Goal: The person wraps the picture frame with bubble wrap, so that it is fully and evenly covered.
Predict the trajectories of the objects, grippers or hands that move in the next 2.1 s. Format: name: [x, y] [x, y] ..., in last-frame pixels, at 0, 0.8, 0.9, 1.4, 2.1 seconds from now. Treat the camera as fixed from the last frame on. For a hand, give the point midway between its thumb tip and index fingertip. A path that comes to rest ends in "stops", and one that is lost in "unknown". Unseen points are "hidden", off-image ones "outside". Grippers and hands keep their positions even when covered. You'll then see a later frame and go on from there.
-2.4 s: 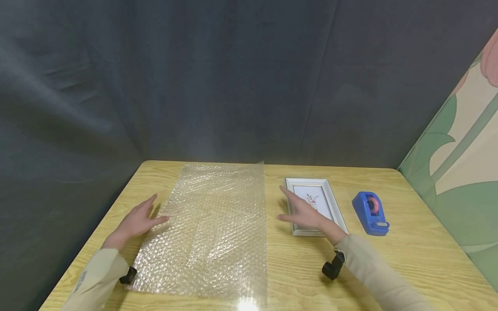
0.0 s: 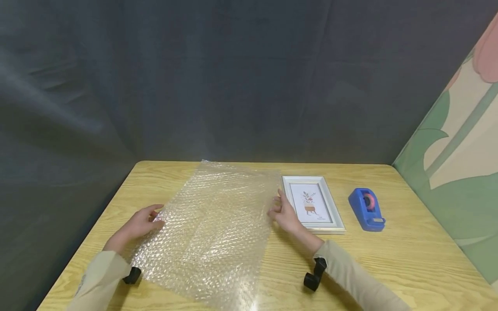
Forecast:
left hand: [169, 215] [163, 222] [163, 222] [157, 230] [156, 229]
right hand: [280, 201] [281, 188] stops

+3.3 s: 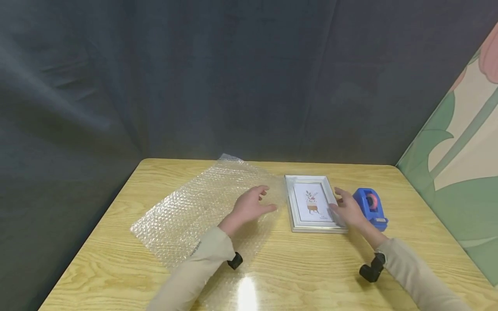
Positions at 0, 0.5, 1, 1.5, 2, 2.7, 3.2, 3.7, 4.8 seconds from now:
white picture frame: [314, 203] [314, 204] [317, 211] [322, 222] [322, 222] [325, 223] [330, 220] [306, 210] [243, 203]
left hand: [278, 196] [300, 209] [306, 221] [307, 227] [306, 226] [306, 228] [312, 223] [288, 211] [227, 207]
right hand: [339, 197] [342, 201] [345, 210] [350, 220] [346, 215] [354, 222] [358, 219] [335, 208] [274, 203]

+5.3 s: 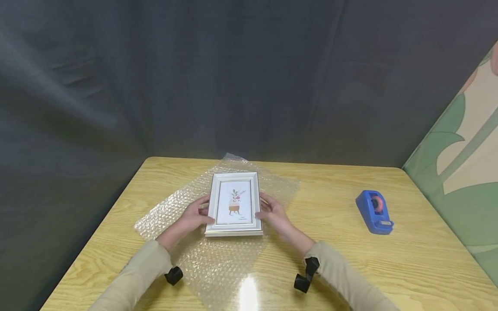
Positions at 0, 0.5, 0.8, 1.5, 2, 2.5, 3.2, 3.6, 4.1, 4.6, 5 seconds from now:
clear bubble wrap sheet: [222, 218] [222, 218] [222, 218] [222, 218] [222, 218] [222, 218] [222, 218] [221, 218] [234, 222] [249, 225] [253, 224]
white picture frame: [234, 203] [227, 205] [227, 206] [226, 207] [226, 207] [225, 205] [225, 205] [226, 206] [239, 212] [255, 219] [258, 222]
left hand: [219, 208] [211, 209] [211, 209] [208, 216] [209, 222] [209, 221] [206, 216] [207, 216] [220, 222] [235, 232] [231, 226]
right hand: [263, 204] [255, 206] [255, 208] [252, 218] [252, 222] [253, 221] [249, 255] [238, 268] [256, 260] [274, 253] [280, 236]

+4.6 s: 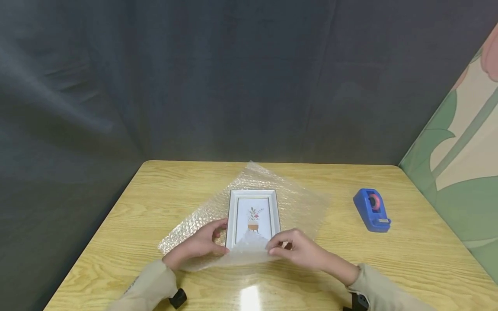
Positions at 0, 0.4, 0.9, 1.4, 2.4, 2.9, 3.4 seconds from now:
left hand: [234, 234] [229, 228] [231, 209] [243, 221] stops
right hand: [273, 253] [278, 236] [278, 226] [279, 226] [274, 230] [275, 200] [280, 178]

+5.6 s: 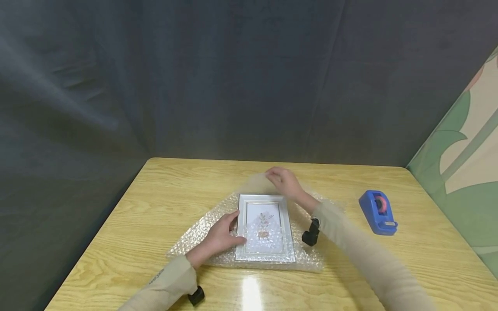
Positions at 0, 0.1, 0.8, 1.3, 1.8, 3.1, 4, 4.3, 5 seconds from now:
clear bubble wrap sheet: [258, 227] [258, 227] [260, 230] [261, 230] [261, 229] [257, 218] stops
white picture frame: [265, 227] [265, 227] [265, 228] [264, 228] [265, 228] [259, 215] stops
left hand: [248, 225] [248, 225] [248, 225] [248, 226] [248, 225] [261, 213] stops
right hand: [271, 176] [272, 178] [273, 209] [271, 219] [274, 230] [270, 216] [291, 206] [321, 200] [343, 197]

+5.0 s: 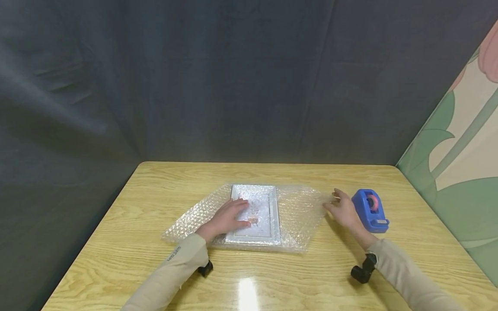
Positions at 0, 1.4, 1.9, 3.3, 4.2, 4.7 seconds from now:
right hand: [336, 196] [317, 201] [294, 194] [273, 205] [269, 206] [265, 207]

